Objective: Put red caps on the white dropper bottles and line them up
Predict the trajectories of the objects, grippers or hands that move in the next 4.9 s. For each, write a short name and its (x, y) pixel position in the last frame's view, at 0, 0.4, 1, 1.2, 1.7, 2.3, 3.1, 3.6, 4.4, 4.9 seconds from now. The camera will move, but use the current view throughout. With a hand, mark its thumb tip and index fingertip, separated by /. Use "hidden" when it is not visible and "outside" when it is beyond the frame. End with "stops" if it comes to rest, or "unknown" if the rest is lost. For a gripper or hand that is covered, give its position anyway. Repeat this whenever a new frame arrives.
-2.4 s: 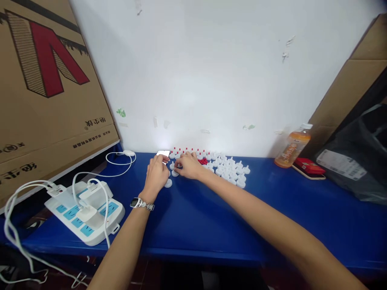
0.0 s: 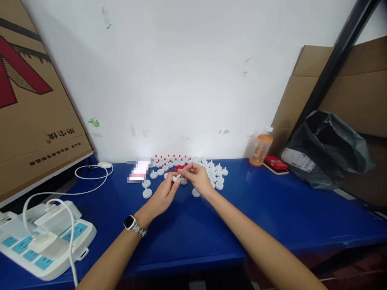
white dropper top: (177, 177) (173, 177) (184, 173) hidden hidden hidden hidden hidden hidden hidden
white dropper top: hidden hidden hidden hidden hidden hidden hidden (165, 173) (175, 176) (183, 182)
left hand: (179, 180)/(181, 176) (178, 179)/(179, 174) (168, 172)/(168, 166) (177, 175)/(178, 168) (168, 174)/(169, 177) (186, 177)/(184, 176) (181, 174)/(179, 168) (168, 172)/(169, 172) (181, 180)/(180, 172) (188, 186)/(189, 176)
right hand: (179, 170)/(183, 172) (176, 171)/(182, 176) (184, 176)/(187, 178) (188, 183)/(187, 185) (190, 179)/(190, 178) (192, 178)/(191, 175) (187, 165)/(187, 168) (178, 170)/(179, 169) (190, 170)/(190, 169) (188, 178)/(189, 177)

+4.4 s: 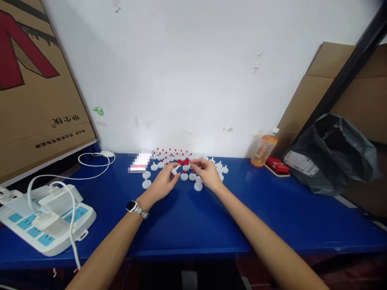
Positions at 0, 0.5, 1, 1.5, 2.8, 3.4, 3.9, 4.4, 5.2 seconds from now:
white dropper top: (175, 170) (183, 176) (183, 173) (183, 175) hidden hidden hidden hidden hidden
white dropper top: hidden hidden hidden hidden hidden (174, 172) (175, 177) (176, 176) (181, 175)
left hand: (181, 174)/(180, 166) (188, 180)/(189, 171) (187, 177)/(184, 159) (184, 182)/(184, 160) (179, 172)/(179, 175) (179, 174)/(177, 177) (181, 178)/(178, 181) (180, 178)/(178, 181) (187, 177)/(185, 179)
right hand: (191, 165)/(190, 164) (188, 172)/(189, 172) (187, 168)/(186, 169) (188, 167)/(192, 169) (193, 160)/(193, 162) (181, 159)/(180, 162) (182, 163)/(183, 163) (181, 164)/(181, 164) (187, 161)/(186, 163)

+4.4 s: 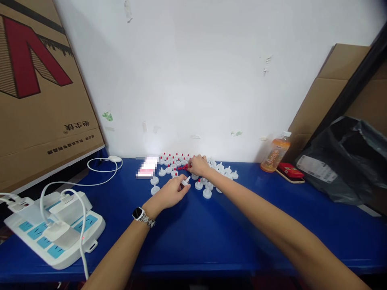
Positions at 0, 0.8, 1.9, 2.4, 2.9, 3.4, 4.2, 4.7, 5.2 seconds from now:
white dropper top: (186, 182) (192, 181) (193, 180) (193, 179) (193, 177) hidden hidden hidden hidden
white dropper top: hidden hidden hidden hidden hidden hidden (173, 171) (181, 176) (184, 184)
left hand: (191, 185)/(188, 187) (198, 184)/(195, 186) (196, 185)/(195, 186) (192, 184)/(194, 182) (195, 190)/(192, 181) (178, 176)/(178, 177) (175, 168)/(173, 170) (178, 165)/(185, 178) (191, 188)/(188, 190)
right hand: (189, 169)/(189, 169) (198, 167)/(196, 168) (197, 172)/(196, 176) (189, 175)/(190, 183) (195, 171)/(194, 174) (189, 181)/(189, 176) (184, 169)/(183, 168) (184, 168)/(185, 170) (189, 171)/(191, 173)

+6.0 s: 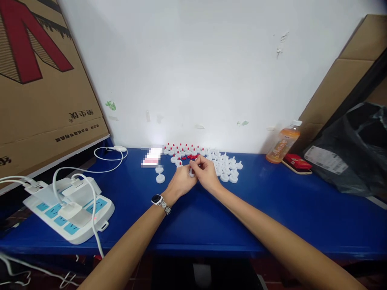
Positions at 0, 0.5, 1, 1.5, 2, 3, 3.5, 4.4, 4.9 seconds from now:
white dropper top: (191, 172) (191, 167) (208, 156) hidden hidden hidden hidden hidden hidden
left hand: (197, 175)/(198, 177) (194, 174)/(192, 166) (182, 160)/(183, 162) (176, 157)/(179, 157) (177, 152)/(177, 153) (177, 155)/(177, 156) (185, 168)/(185, 169) (197, 169)/(197, 160) (191, 168)/(188, 171)
right hand: (190, 160)/(196, 169) (193, 161)/(197, 162) (207, 150)/(207, 151) (197, 154)/(199, 152) (203, 155)/(204, 157) (198, 157)/(200, 160) (205, 167)/(206, 168) (207, 159)/(207, 161) (193, 163)/(197, 162)

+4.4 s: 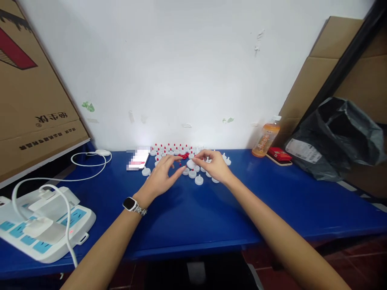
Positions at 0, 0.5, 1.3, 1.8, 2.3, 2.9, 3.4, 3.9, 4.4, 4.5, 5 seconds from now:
white dropper top: hidden (173, 168) (174, 167) (179, 167) (180, 167) (179, 167) (178, 166) (182, 176) stops
white dropper top: (149, 180) (149, 180) (149, 180) (149, 180) (149, 180) (149, 180) (149, 180) (151, 180) (169, 180) (172, 179) (174, 177)
small red cap: hidden hidden (184, 153) (185, 159) (186, 160) hidden hidden hidden (184, 173) stops
left hand: (183, 169)/(183, 160) (177, 169)/(175, 172) (181, 167)/(181, 168) (184, 168)/(185, 170) (186, 169)/(186, 169) (183, 170)/(184, 169) (183, 168)/(184, 158) (162, 165)/(156, 170) (173, 178)/(171, 179) (177, 176)/(175, 178) (178, 179)/(175, 176)
right hand: (193, 159)/(193, 161) (181, 163)/(184, 162) (186, 154)/(184, 155) (186, 156)/(186, 157) (188, 158)/(187, 159) (184, 161)/(183, 165) (183, 160)/(183, 164) (184, 171)/(183, 173) (185, 165)/(185, 168) (186, 161)/(185, 164) (180, 158)/(178, 160)

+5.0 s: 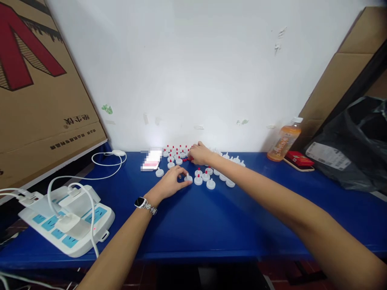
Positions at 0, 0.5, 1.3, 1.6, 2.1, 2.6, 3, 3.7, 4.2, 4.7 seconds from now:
white dropper top: (189, 179) (184, 164) (193, 170) (195, 171) (195, 168) (188, 172) (190, 179) stops
white dropper top: (160, 172) (160, 172) (160, 172) (160, 172) (160, 172) (160, 172) (160, 172) (181, 177) (184, 175) (183, 162)
small red cap: hidden (192, 155) (201, 161) (198, 164) (193, 165) (188, 166) (189, 168) (190, 173) stops
left hand: (193, 181)/(190, 178) (187, 165)/(188, 168) (200, 171)/(196, 174) (199, 173)/(195, 177) (200, 172)/(199, 171) (181, 173)/(178, 176) (165, 173)/(159, 166) (185, 174)/(185, 175) (186, 177)/(184, 173) (183, 164)/(186, 162)
right hand: (193, 160)/(191, 161) (191, 155)/(191, 157) (199, 160)/(201, 164) (198, 163)/(198, 167) (199, 162)/(198, 165) (191, 169)/(189, 171) (179, 169)/(181, 168) (192, 159)/(191, 161) (187, 159)/(187, 160) (194, 156)/(193, 158)

